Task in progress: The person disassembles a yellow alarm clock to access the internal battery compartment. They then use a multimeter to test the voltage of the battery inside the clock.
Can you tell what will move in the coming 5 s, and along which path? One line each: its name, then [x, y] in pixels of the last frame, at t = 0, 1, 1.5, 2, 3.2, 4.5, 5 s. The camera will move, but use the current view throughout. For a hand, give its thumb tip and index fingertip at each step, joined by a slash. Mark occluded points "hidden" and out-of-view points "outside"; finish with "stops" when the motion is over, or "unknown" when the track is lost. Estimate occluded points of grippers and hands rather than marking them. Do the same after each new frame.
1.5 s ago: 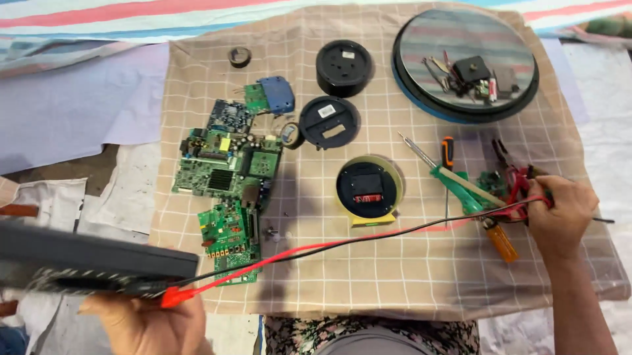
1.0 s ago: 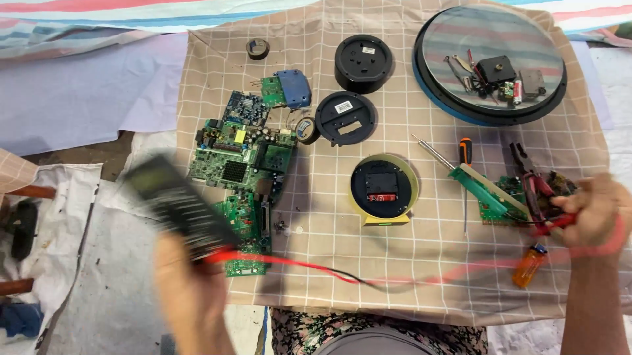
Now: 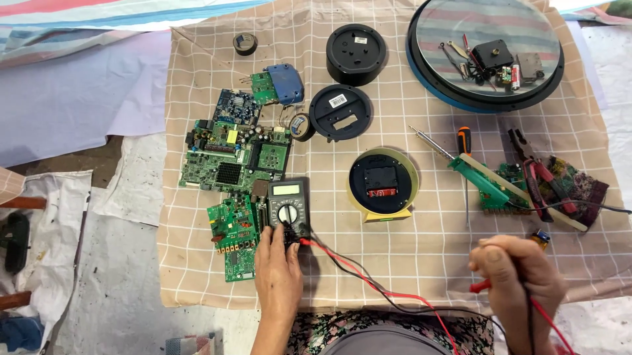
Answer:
red test probe with lead: [499, 284] [361, 257] [360, 259] [416, 280] [567, 245] [436, 190] [431, 191]
black test probe with lead: [509, 268] hidden hidden [396, 271] hidden [349, 196] [350, 195]
left hand: [294, 245]/[278, 226] [296, 215]/[291, 209] [292, 222]/[289, 210] [400, 285]/[395, 268] unknown
right hand: [489, 250]/[484, 247] [308, 248]/[310, 218] [313, 255]/[312, 219] [396, 254]/[367, 250] [606, 263]/[613, 252] [460, 186]/[454, 188] [441, 188]/[436, 187]

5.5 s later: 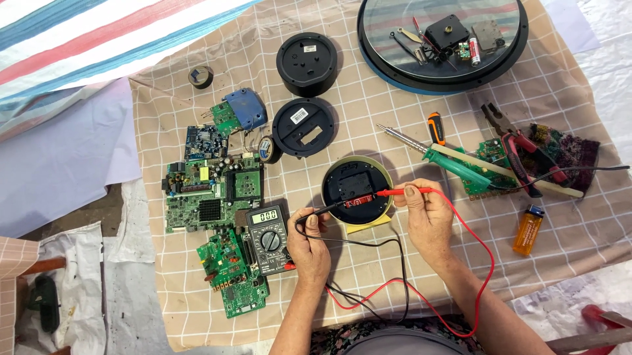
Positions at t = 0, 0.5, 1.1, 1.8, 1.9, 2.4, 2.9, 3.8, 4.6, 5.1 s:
left hand: [312, 214]/[313, 210] [312, 215]/[314, 211] [306, 216]/[308, 211] [302, 206]/[304, 202] stops
right hand: [411, 186]/[408, 186] [410, 186]/[407, 186] [416, 183]/[409, 184] [408, 171]/[406, 172] stops

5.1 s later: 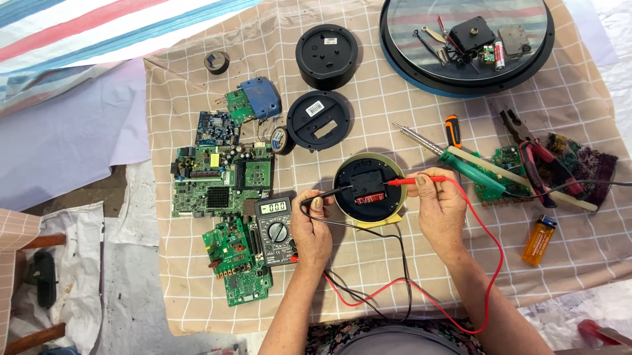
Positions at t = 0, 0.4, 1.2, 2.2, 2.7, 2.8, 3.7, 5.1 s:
red test probe with lead: [411, 180] [410, 181] [411, 181] [423, 193] [417, 192] [417, 192] [414, 194] [428, 180]
black test probe with lead: [325, 194] [324, 195] [325, 194] [329, 209] [332, 210] [332, 210] [336, 209] [324, 198]
left hand: [317, 197]/[319, 193] [317, 197]/[318, 193] [317, 197]/[318, 193] [319, 216]/[321, 209] [322, 219]/[323, 211] [322, 218]/[324, 210] [330, 213]/[333, 207] [315, 202]/[317, 197]
right hand: [421, 173]/[420, 172] [422, 174]/[420, 173] [421, 174]/[420, 173] [437, 190]/[432, 187] [425, 191]/[420, 188] [425, 191]/[420, 188] [424, 188]/[420, 187] [441, 173]/[434, 174]

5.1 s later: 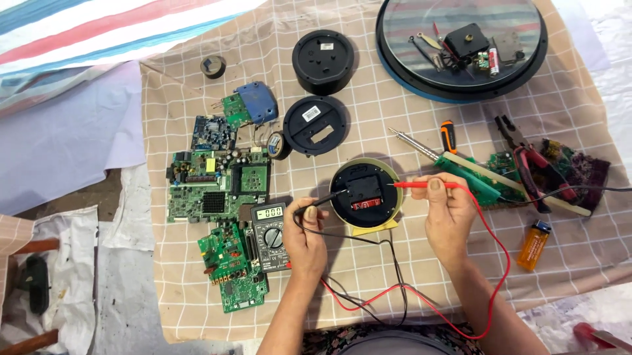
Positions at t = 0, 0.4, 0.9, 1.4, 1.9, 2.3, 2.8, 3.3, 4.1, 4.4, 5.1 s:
red test probe with lead: [423, 184] [409, 174] [405, 174] [408, 175] [408, 175] [403, 181] [392, 203] [388, 202] [390, 202] [390, 196] [388, 196]
black test probe with lead: [319, 202] [318, 194] [320, 195] [325, 194] [324, 194] [334, 197] [337, 214] [337, 211] [338, 212] [335, 208] [339, 205]
left hand: [310, 207]/[312, 202] [311, 199]/[313, 195] [315, 199]/[317, 194] [319, 197]/[321, 192] [318, 197]/[321, 193] [323, 203]/[326, 199] [329, 218]/[331, 213] [330, 216]/[331, 211] [330, 216]/[332, 211] [326, 214]/[327, 210] [331, 211]/[331, 206]
right hand: [436, 178]/[429, 178] [421, 165]/[415, 169] [418, 165]/[413, 168] [418, 166]/[414, 169] [417, 167]/[414, 169] [412, 175]/[409, 175] [399, 200]/[399, 197] [390, 200]/[390, 198] [392, 199]/[391, 197] [396, 193]/[395, 191] [391, 196]/[390, 193]

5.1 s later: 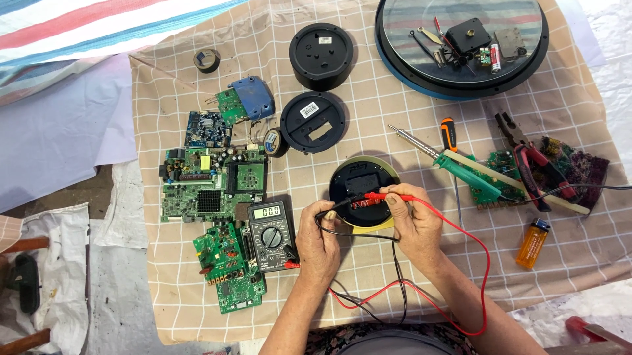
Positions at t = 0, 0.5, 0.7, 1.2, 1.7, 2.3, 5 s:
right hand: [391, 197]/[391, 193] [390, 196]/[389, 192] [390, 196]/[390, 192] [390, 196]/[389, 193] [395, 197]/[394, 195] [390, 200]/[389, 196] [380, 206]/[381, 203]

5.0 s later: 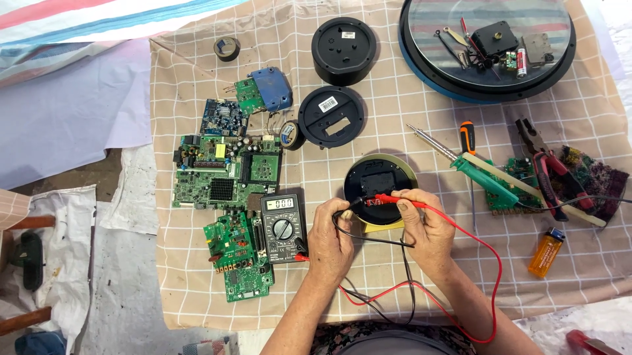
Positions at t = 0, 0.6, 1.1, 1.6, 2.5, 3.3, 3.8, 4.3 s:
red test probe with lead: [399, 200] [399, 201] [431, 197] [432, 194] [429, 202] [361, 317] [363, 323] [364, 324]
black test probe with lead: [348, 207] [347, 206] [357, 211] [380, 202] [378, 210] [356, 313] [362, 317] [365, 322]
left hand: [345, 211]/[345, 205] [344, 211]/[345, 204] [349, 217]/[351, 212] [375, 212]/[375, 204] [380, 224]/[384, 213] [280, 249]/[277, 244] [285, 226]/[278, 233] [281, 224]/[277, 232]
right hand: [398, 204]/[399, 202] [399, 204]/[400, 201] [441, 196]/[437, 194] [440, 191]/[440, 189] [448, 203]/[446, 199] [336, 317]/[333, 304] [344, 321]/[340, 310] [347, 324]/[343, 316]

